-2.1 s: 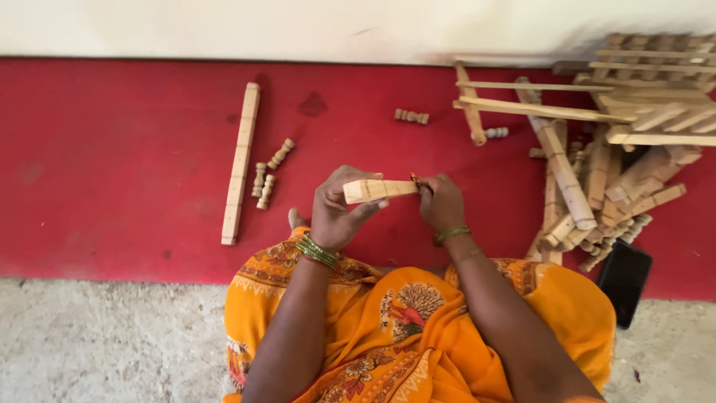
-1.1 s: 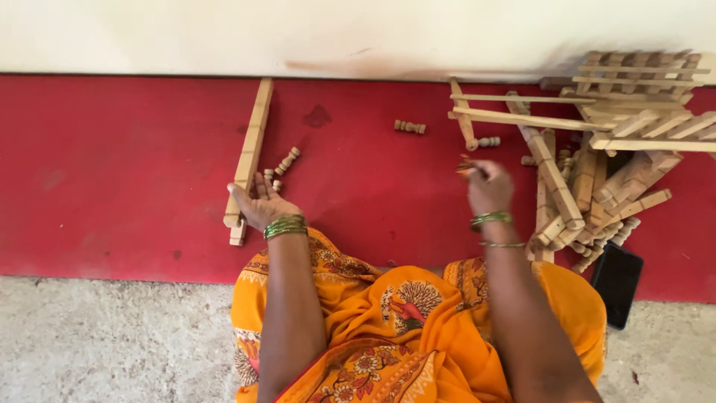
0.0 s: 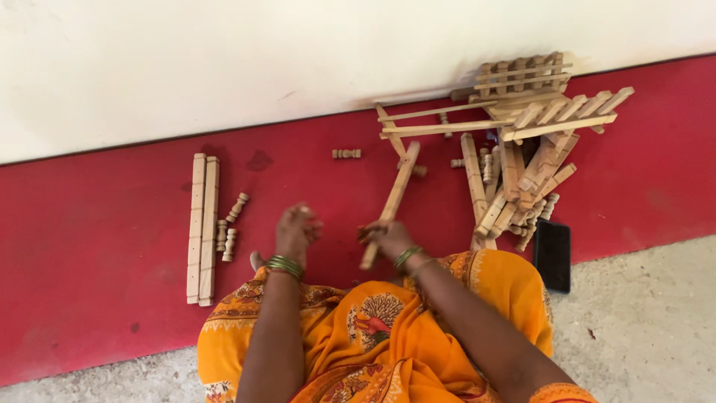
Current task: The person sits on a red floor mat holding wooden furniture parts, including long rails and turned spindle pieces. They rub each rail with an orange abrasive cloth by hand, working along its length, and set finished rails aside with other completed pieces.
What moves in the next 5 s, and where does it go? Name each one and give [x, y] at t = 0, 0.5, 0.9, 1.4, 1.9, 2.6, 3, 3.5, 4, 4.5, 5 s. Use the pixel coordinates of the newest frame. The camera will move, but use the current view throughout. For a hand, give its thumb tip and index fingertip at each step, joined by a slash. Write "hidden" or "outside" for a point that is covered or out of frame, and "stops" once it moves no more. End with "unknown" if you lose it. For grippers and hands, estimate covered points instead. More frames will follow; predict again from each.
long grooved wooden rail: [392, 205] [329, 226] [292, 203] [327, 206] [325, 209] [320, 212] [327, 211] [322, 209] stops
small orange abrasive cloth: [365, 234] [336, 257] [371, 216] [358, 206] [347, 215] [360, 221] [377, 229] [364, 223] [360, 221] [377, 223] [374, 226]
small turned wooden spindle: [413, 169] [392, 202] stops
left hand: [309, 205]/[308, 202] [331, 232]/[324, 217] [323, 215]/[296, 188] [310, 211]/[297, 181] [326, 228]/[320, 210] [318, 225]/[312, 209] [323, 227]/[316, 208] [324, 223]/[314, 207] [319, 224]/[310, 206] stops
right hand: [367, 231]/[359, 230] [340, 262]/[333, 261] [377, 209]/[373, 206] [362, 198]/[355, 197] [354, 219]/[353, 213] [355, 224]/[353, 221] [377, 231]/[378, 232] [365, 223]/[363, 221] [358, 221]/[356, 218] [374, 221]/[371, 218] [372, 222]/[370, 220]

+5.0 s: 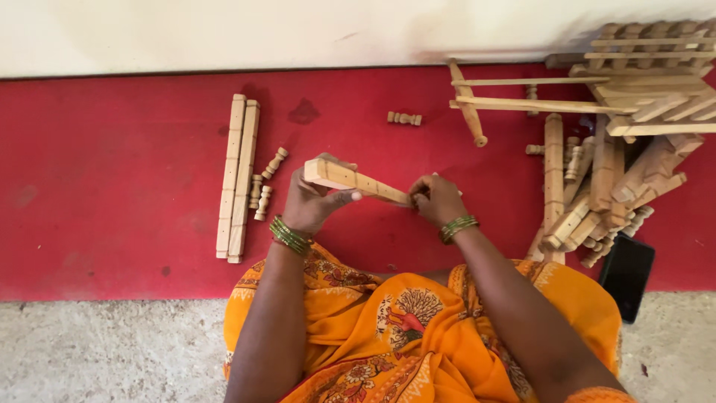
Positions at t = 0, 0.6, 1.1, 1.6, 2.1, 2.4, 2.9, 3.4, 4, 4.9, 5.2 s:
long grooved wooden rail: [365, 185] [365, 183] [368, 184] [362, 181] [365, 183] [368, 184] [365, 184] [365, 184] [354, 189] [373, 213] [372, 206]
small orange abrasive cloth: [415, 199] [416, 196] [406, 194] [429, 184] [403, 191] [424, 194] [419, 192] [405, 189] [421, 186] [423, 203] [406, 200]
left hand: [358, 194]/[349, 172] [359, 194]/[352, 170] [363, 196]/[355, 174] [356, 178]/[345, 159] [372, 191]/[358, 174] [370, 190]/[357, 173] [370, 189]/[358, 173] [373, 192]/[358, 175] [362, 179]/[346, 180] [392, 221]/[386, 208] [395, 214]/[387, 202]
right hand: [414, 195]/[412, 192] [414, 192]/[411, 189] [405, 193]/[402, 191] [431, 180]/[427, 178] [402, 191]/[400, 185] [421, 191]/[418, 187] [415, 189]/[412, 185] [404, 187]/[402, 182] [417, 189]/[416, 175] [420, 200]/[420, 192] [403, 199]/[401, 190]

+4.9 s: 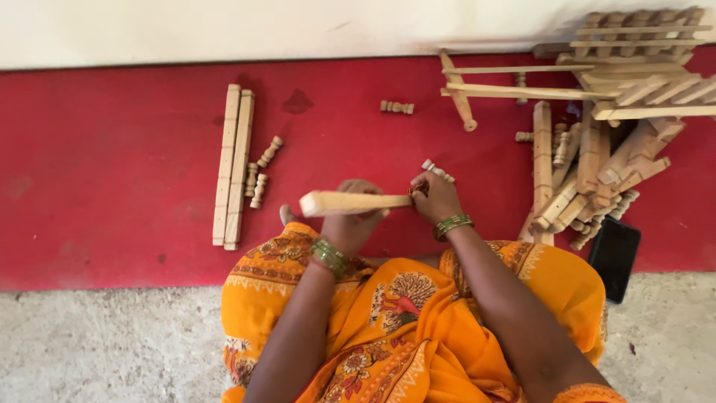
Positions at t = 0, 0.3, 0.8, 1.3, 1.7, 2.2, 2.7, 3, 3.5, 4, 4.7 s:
long grooved wooden rail: [367, 201] [367, 194] [360, 193] [357, 191] [356, 192] [355, 192] [354, 188] [354, 193] stops
small orange abrasive cloth: [416, 194] [400, 189] [405, 186] [412, 187] [408, 186] [395, 186] [420, 180] [393, 187] [401, 186] [405, 184] [390, 188]
left hand: [386, 209]/[380, 196] [389, 202]/[381, 191] [386, 202]/[376, 190] [382, 200]/[371, 188] [382, 201]/[371, 189] [384, 200]/[374, 189] [381, 194]/[367, 182] [385, 197]/[370, 189] stops
right hand: [414, 191]/[414, 183] [396, 189]/[395, 180] [397, 188]/[398, 179] [403, 185]/[407, 179] [398, 186]/[401, 181] [393, 189]/[391, 182] [412, 179]/[413, 169] [391, 189]/[388, 180] [395, 188]/[393, 179] [399, 184]/[399, 177] [389, 188]/[386, 180]

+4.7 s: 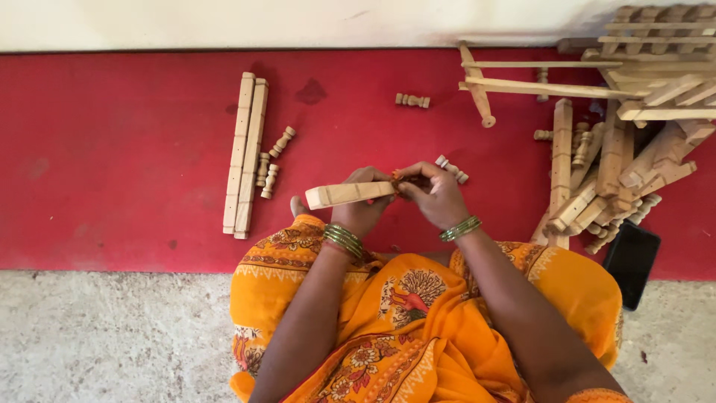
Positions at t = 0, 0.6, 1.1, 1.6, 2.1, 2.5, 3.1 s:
small orange abrasive cloth: [402, 182] [430, 173] [403, 181] [402, 184] [418, 189] [427, 195] [423, 194]
right hand: [400, 183]/[398, 174] [425, 171]/[426, 165] [400, 185]/[398, 176] [400, 186]/[400, 179] [414, 188]/[413, 183] [422, 193]/[421, 190] [419, 193]/[417, 191]

